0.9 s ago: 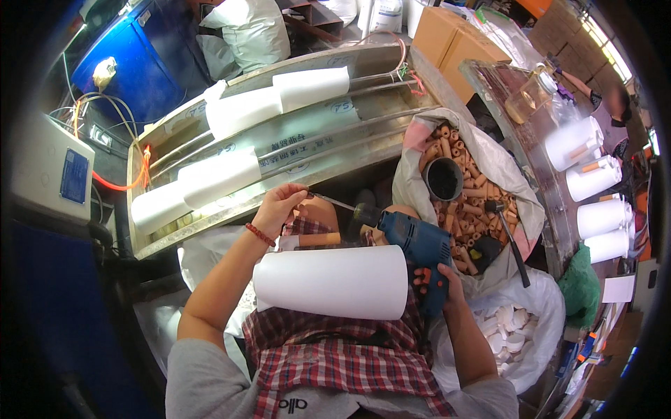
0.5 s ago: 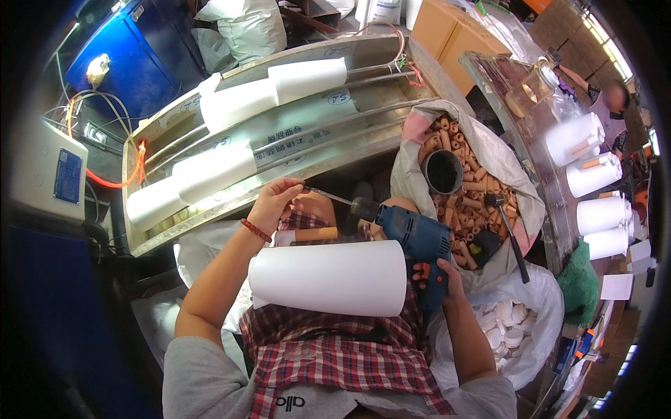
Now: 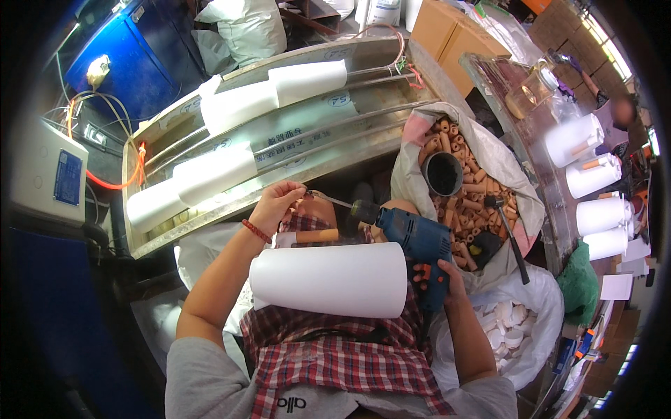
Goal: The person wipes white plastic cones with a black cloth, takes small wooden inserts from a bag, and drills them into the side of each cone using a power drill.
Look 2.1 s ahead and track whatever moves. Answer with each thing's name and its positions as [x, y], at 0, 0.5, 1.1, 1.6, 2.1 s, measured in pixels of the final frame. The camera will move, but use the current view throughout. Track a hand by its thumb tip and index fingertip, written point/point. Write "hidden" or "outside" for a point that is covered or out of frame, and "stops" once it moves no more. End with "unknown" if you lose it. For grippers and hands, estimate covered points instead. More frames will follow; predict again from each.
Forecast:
white plastic cone with wooden handle: [329, 280] [329, 280] [328, 278] [283, 271] [282, 271]
left hand: [301, 188]/[302, 191] [301, 196]/[304, 196] [295, 249]/[294, 237] [247, 229]/[243, 241] [268, 225]/[267, 223]

